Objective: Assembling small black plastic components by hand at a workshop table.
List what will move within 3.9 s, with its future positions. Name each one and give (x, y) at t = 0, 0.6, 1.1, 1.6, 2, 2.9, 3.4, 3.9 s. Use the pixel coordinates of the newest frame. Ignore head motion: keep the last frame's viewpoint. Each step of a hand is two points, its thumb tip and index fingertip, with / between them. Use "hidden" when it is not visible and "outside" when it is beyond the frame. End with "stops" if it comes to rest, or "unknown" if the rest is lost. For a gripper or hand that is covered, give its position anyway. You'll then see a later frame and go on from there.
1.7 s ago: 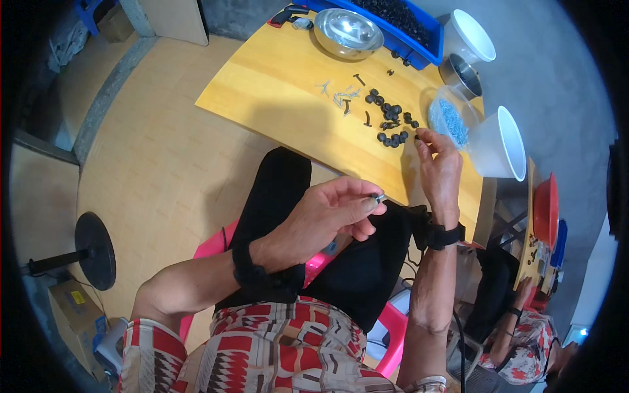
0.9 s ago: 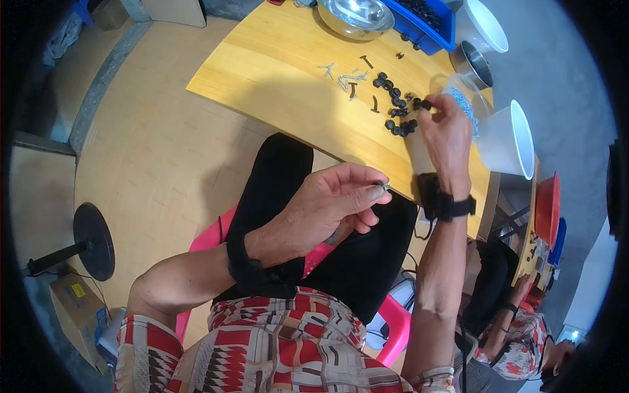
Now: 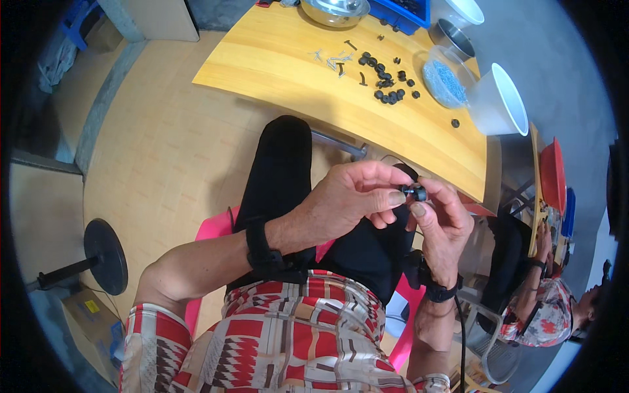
black plastic base with blue insert: (406, 190) (407, 199) (408, 206) (414, 208) (416, 214) stops
round black plastic cap: (420, 194) (416, 208) (416, 209) (432, 213) (426, 218) stops
right hand: (412, 206)/(420, 182) (411, 219)/(421, 201) (408, 224)/(421, 203) (423, 226)/(439, 203) (418, 230)/(434, 209) (412, 230)/(430, 210) (417, 225)/(428, 203) (420, 225)/(428, 203)

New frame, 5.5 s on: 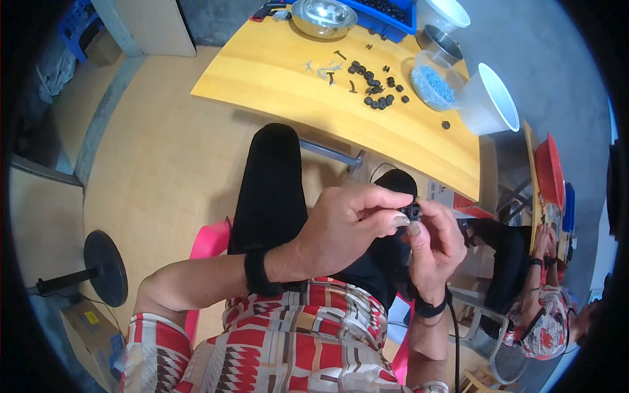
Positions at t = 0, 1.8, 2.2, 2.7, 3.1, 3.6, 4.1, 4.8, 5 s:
black plastic base with blue insert: (408, 211) (408, 214) (399, 210) (399, 211) (405, 211) (420, 223) (418, 209) (416, 198) (412, 203)
round black plastic cap: (415, 212) (416, 214) (404, 211) (403, 211) (409, 212) (425, 223) (423, 209) (422, 198) (416, 203)
left hand: (394, 219)/(405, 200) (398, 225)/(403, 208) (392, 216)/(395, 204) (392, 219)/(394, 207) (393, 208)/(397, 207) (394, 211)/(398, 217) (399, 197)/(402, 202) (397, 199)/(398, 199) (398, 205)/(401, 200)
right hand: (409, 224)/(420, 201) (407, 227)/(419, 201) (399, 229)/(412, 198) (401, 225)/(412, 197) (402, 221)/(413, 199) (409, 224)/(422, 209) (413, 217)/(424, 197) (402, 212)/(423, 186) (397, 217)/(416, 189)

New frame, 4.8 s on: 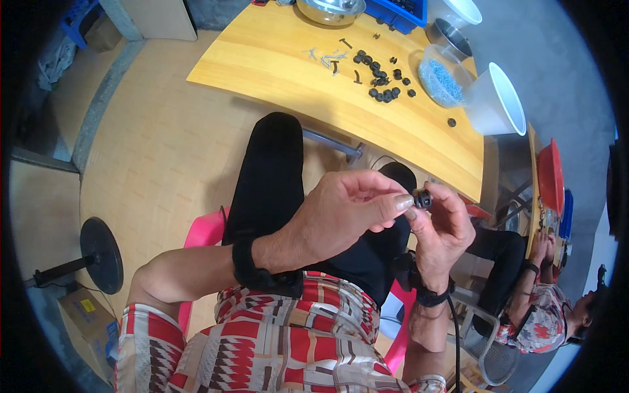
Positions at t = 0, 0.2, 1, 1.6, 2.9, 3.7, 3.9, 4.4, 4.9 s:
black plastic base with blue insert: (419, 199) (414, 205) (397, 190) (397, 191) hidden hidden hidden hidden hidden
round black plastic cap: (425, 199) (419, 205) (402, 191) (402, 191) hidden hidden hidden hidden hidden
left hand: (400, 201)/(400, 199) (400, 207)/(403, 200) (384, 197)/(385, 191) (386, 201)/(384, 196) (364, 167)/(366, 175) (363, 169)/(364, 173) (364, 169)/(365, 173) (356, 139)/(356, 140) (351, 125)/(361, 127)
right hand: (403, 212)/(426, 187) (398, 218)/(419, 190) (388, 206)/(403, 179) (387, 205)/(397, 180) (497, 110)/(502, 101) (445, 83)/(445, 75) (437, 77)/(436, 71) (389, 106)/(388, 96) (364, 133)/(361, 119)

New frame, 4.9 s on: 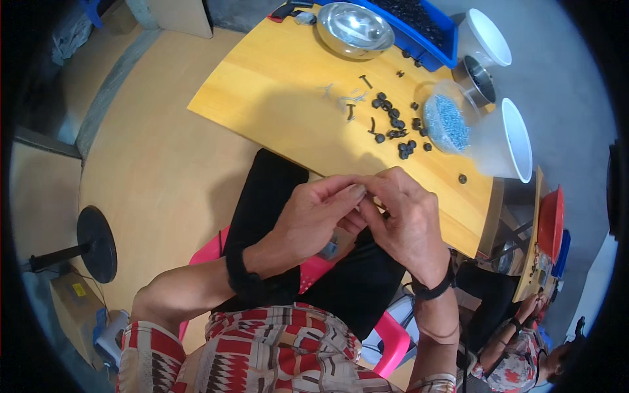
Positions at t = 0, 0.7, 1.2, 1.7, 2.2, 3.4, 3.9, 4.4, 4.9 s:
tiny light blue pin: hidden hidden hidden (382, 192) (375, 197) hidden (379, 243) (383, 247) (386, 252)
left hand: (361, 188)/(370, 185) (361, 200)/(374, 193) (360, 197)/(368, 187) (368, 201)/(378, 194) (366, 200)/(372, 198) (374, 220)/(369, 222) (376, 240)/(373, 243) (377, 251)/(377, 253) (377, 256)/(383, 248)
right hand: (372, 198)/(372, 183) (452, 130)/(449, 125) (460, 114)/(456, 103) (393, 189)/(395, 169) (379, 203)/(379, 189) (389, 216)/(379, 216) (392, 233)/(382, 235) (401, 252)/(391, 244) (401, 247)/(388, 251)

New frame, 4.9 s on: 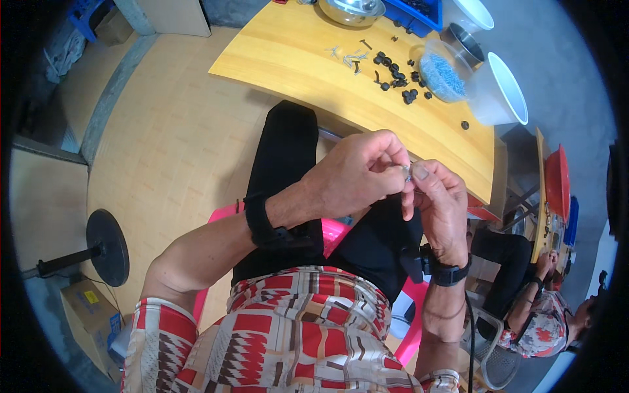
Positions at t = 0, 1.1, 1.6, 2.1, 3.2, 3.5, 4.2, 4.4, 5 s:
small black plastic base: hidden hidden hidden hidden (412, 196) (418, 210) (417, 203) (418, 199) (398, 138)
tiny light blue pin: (408, 174) (406, 168) hidden hidden (426, 202) (423, 212) (422, 205) (422, 199) hidden
left hand: (400, 176)/(404, 170) (403, 151)/(399, 167) (398, 147)/(398, 163) (387, 137)/(389, 144) (405, 192)/(412, 187) (408, 205)/(416, 199) (408, 199)/(421, 195) (410, 194)/(421, 194) (388, 139)/(402, 132)
right hand: (421, 167)/(409, 176) (423, 164)/(408, 163) (416, 169)/(408, 169) (455, 120)/(446, 130) (432, 210)/(432, 200) (427, 222)/(431, 210) (427, 213)/(435, 191) (441, 206)/(448, 184) (433, 115)/(433, 109)

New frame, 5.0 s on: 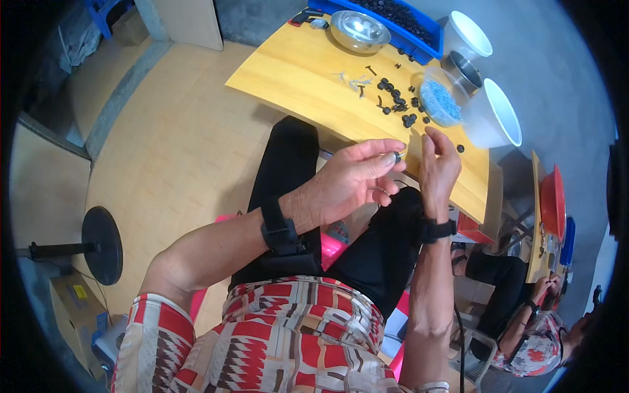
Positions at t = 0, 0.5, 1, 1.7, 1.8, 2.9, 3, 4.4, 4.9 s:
small black plastic base: (396, 157) (397, 161) (405, 186) (414, 221) (415, 222) (416, 223) (416, 223) (395, 160) (386, 152)
tiny light blue pin: hidden hidden (409, 186) (417, 221) (417, 222) (420, 225) (420, 225) hidden hidden
round black plastic cap: hidden (405, 125) (431, 178) (431, 224) (431, 225) (429, 229) (430, 229) (420, 130) (421, 133)
left hand: (387, 157)/(400, 151) (387, 161)/(398, 154) (398, 188)/(406, 181) (404, 221)/(415, 211) (404, 221)/(416, 211) (410, 224)/(418, 213) (410, 225)/(418, 214) (386, 159)/(395, 156) (377, 152)/(385, 148)
right hand: (429, 138)/(430, 132) (410, 132)/(413, 128) (431, 184)/(432, 169) (425, 233)/(434, 215) (425, 234)/(434, 216) (417, 240)/(434, 222) (418, 240)/(435, 222) (423, 135)/(427, 127) (422, 102)/(423, 96)

